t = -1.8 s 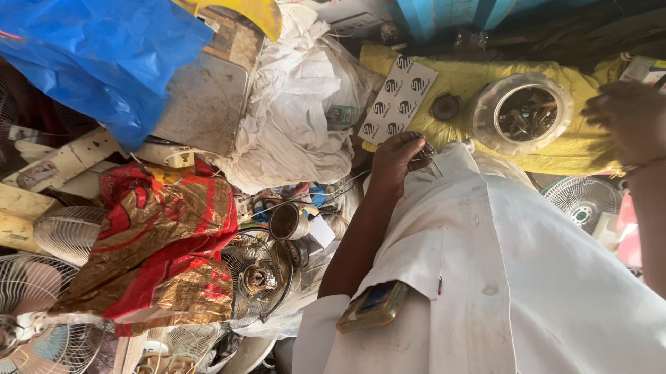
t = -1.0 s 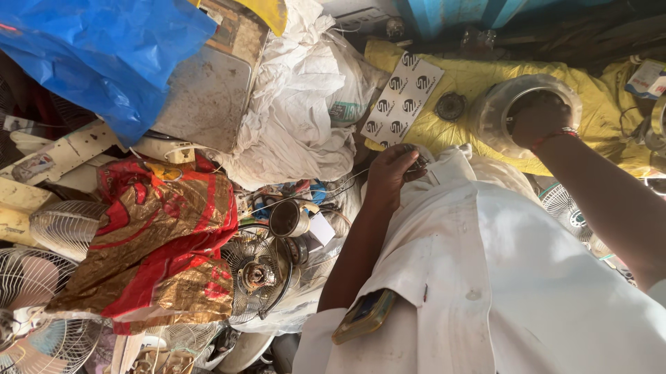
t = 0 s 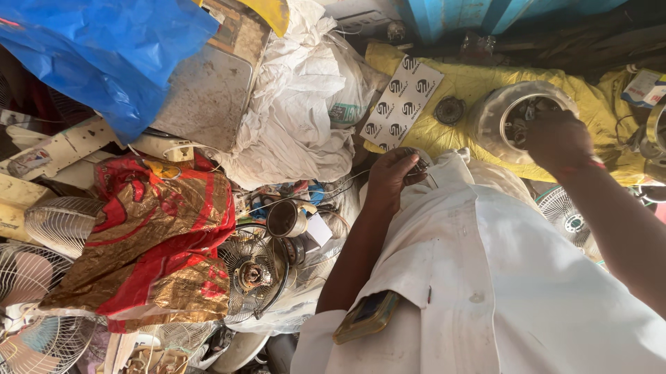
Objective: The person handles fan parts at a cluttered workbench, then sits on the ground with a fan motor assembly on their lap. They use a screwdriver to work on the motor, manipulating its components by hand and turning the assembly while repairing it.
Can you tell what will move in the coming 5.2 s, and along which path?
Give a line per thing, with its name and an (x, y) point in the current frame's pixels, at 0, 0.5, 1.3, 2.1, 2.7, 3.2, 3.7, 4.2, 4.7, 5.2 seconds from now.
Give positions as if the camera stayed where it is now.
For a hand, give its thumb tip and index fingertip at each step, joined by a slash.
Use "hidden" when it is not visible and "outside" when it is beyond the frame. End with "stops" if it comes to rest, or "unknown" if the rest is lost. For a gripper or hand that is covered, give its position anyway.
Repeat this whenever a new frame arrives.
clear plastic jar of screws: (523, 121) (523, 121) (523, 121) (523, 121) (523, 121) (523, 121) (523, 121) (523, 121) (486, 135) (492, 139)
handful of metal screws and small parts: (417, 171) (432, 173) (421, 175) (418, 176) (418, 179) (420, 180) (426, 176) (433, 174) (420, 179) (399, 192)
left hand: (414, 157)/(416, 155) (432, 160)/(436, 158) (421, 160)/(424, 158) (415, 163)/(418, 161) (415, 164)/(419, 162) (419, 164)/(421, 162) (427, 162)/(429, 160) (433, 160)/(436, 156) (417, 167)/(420, 164) (393, 179)/(396, 176)
right hand: (535, 135)/(539, 136) (523, 150)/(526, 141) (506, 133)/(511, 115) (509, 114)/(519, 106) (511, 125)/(524, 111) (528, 132)/(518, 128) (548, 125)/(551, 126) (527, 129)/(521, 121) (542, 130)/(528, 120) (547, 148)/(523, 138)

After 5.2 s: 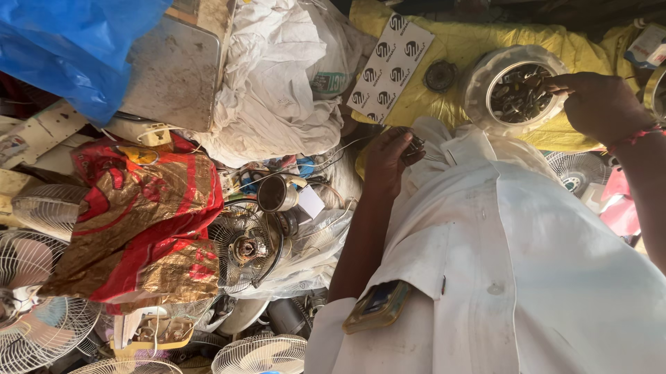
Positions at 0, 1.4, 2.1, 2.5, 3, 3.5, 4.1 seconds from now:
clear plastic jar of screws: (514, 90) (547, 77) (561, 71) (561, 79) stops
handful of metal screws and small parts: (413, 150) (406, 147) (404, 146) (401, 143) (415, 137) (426, 140) (416, 147)
left hand: (408, 136)/(410, 133) (397, 135)/(399, 130) (396, 131)/(397, 129) (394, 128)/(396, 125) (408, 123)/(409, 119) (419, 124)/(420, 121) (408, 135)/(409, 131)
right hand: (573, 99)/(547, 89) (570, 98)/(548, 93) (568, 107)/(549, 109) (594, 60)/(573, 54) (619, 120)/(608, 116) (608, 125)/(603, 117) (574, 85)/(566, 83)

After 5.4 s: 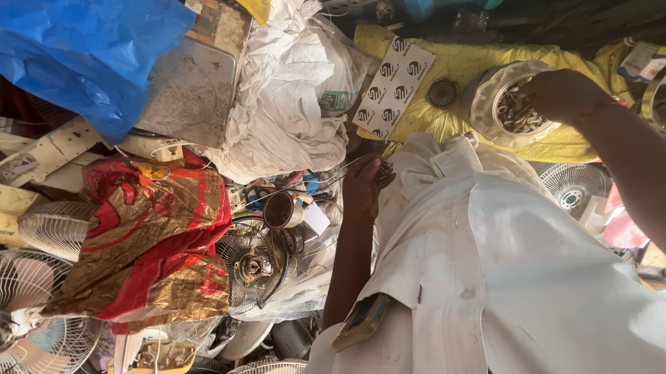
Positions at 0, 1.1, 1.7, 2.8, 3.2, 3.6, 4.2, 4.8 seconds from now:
clear plastic jar of screws: (513, 104) (512, 103) (524, 96) stops
handful of metal screws and small parts: (383, 171) (382, 176) (414, 157) (560, 175) (612, 191) (559, 176) (514, 170) (590, 200)
long thin metal screw: hidden hidden hidden (579, 179) (642, 195) (630, 179) (616, 190) (602, 202)
left hand: (376, 161)/(377, 158) (373, 167)/(373, 165) (412, 144)/(414, 140) (570, 163)/(570, 163) (624, 182)/(622, 179) (579, 163)/(576, 162) (532, 154)/(529, 154) (603, 196)/(602, 195)
right hand: (528, 99)/(516, 95) (522, 104)/(517, 100) (580, 114)/(585, 108) (598, 185)/(580, 177) (647, 210)/(639, 198) (632, 192)/(618, 186) (588, 167)/(577, 156) (598, 218)/(590, 211)

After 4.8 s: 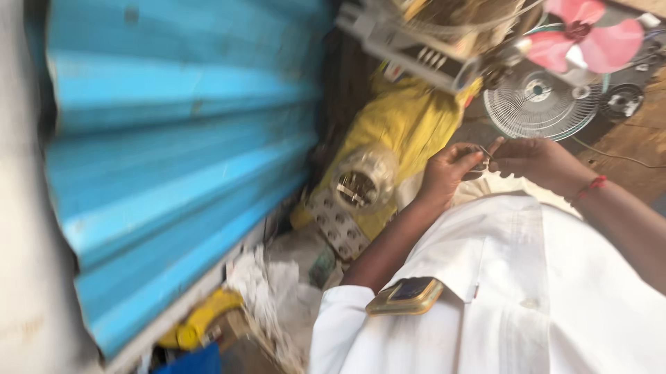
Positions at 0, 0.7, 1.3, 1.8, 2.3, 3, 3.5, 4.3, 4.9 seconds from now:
handful of metal screws and small parts: (477, 164) (554, 74) outside outside outside hidden hidden outside hidden
long thin metal screw: (486, 153) outside outside hidden hidden hidden hidden outside outside
left hand: (477, 155)/(479, 152) (562, 60)/(567, 56) outside outside outside outside outside outside outside
right hand: (499, 164)/(494, 161) outside outside outside outside outside outside outside outside

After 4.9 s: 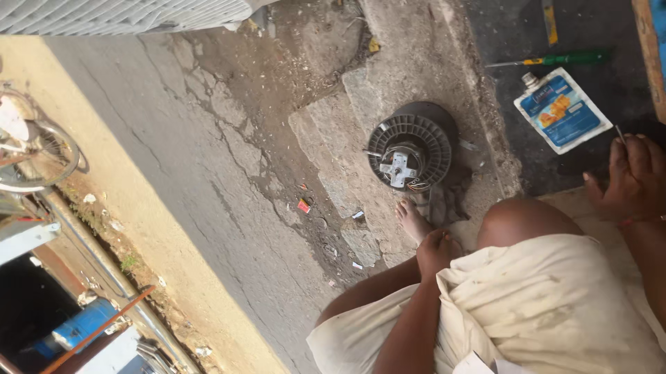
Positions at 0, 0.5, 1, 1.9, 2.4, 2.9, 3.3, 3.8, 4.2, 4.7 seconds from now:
long thin metal screw: (619, 133) (628, 108) (603, 111) (606, 96) (481, 90) (405, 121) (396, 124) (406, 103) (438, 107) (439, 122)
fan motor on round black housing: (411, 152) (411, 152) (411, 152) (411, 152) (411, 152) (411, 152) (412, 150) (423, 118) stops
left hand: (446, 233)/(442, 227) (425, 190)/(405, 189) (479, 176)/(474, 163) (416, 205)/(405, 193) (415, 180)/(410, 175) (441, 177)/(439, 172) (442, 156)/(440, 153) (437, 145)/(432, 142) (436, 142)/(431, 137) (437, 140)/(433, 135)
right hand: (588, 173)/(617, 139) (585, 142)/(620, 111) (590, 141)/(594, 119) (621, 114)/(608, 108) (495, 87)/(492, 79) (408, 119)/(405, 113) (392, 126)/(390, 119) (401, 98)/(398, 97) (443, 105)/(442, 98) (446, 120)/(445, 112)

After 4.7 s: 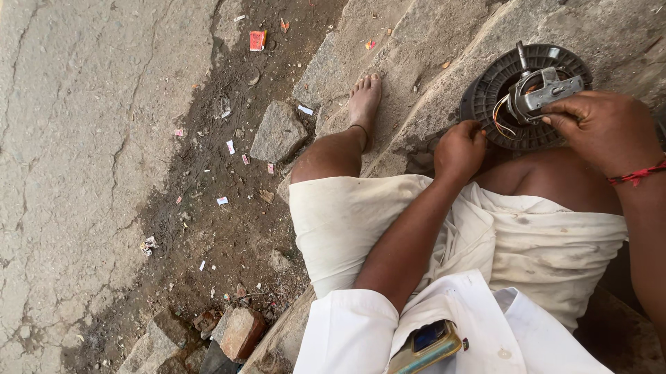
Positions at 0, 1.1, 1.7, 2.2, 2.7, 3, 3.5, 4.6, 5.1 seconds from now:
long thin metal screw: (537, 115) (530, 122) hidden hidden hidden hidden hidden (528, 119) (523, 117)
left hand: (481, 130)/(477, 125) (484, 132)/(480, 126) (488, 134)/(482, 127) (488, 133)/(483, 125) (498, 124)/(492, 114) (510, 104)/(502, 94) (518, 96)/(523, 76) (521, 100)/(510, 88) (524, 97)/(514, 85)
right hand: (547, 120)/(551, 114) (538, 125)/(550, 122) (538, 128)/(542, 123) (529, 125)/(549, 126) (533, 120)/(540, 120) (528, 118)/(540, 114) (525, 110)/(531, 112) (532, 126)/(535, 115) (531, 121)/(526, 107)

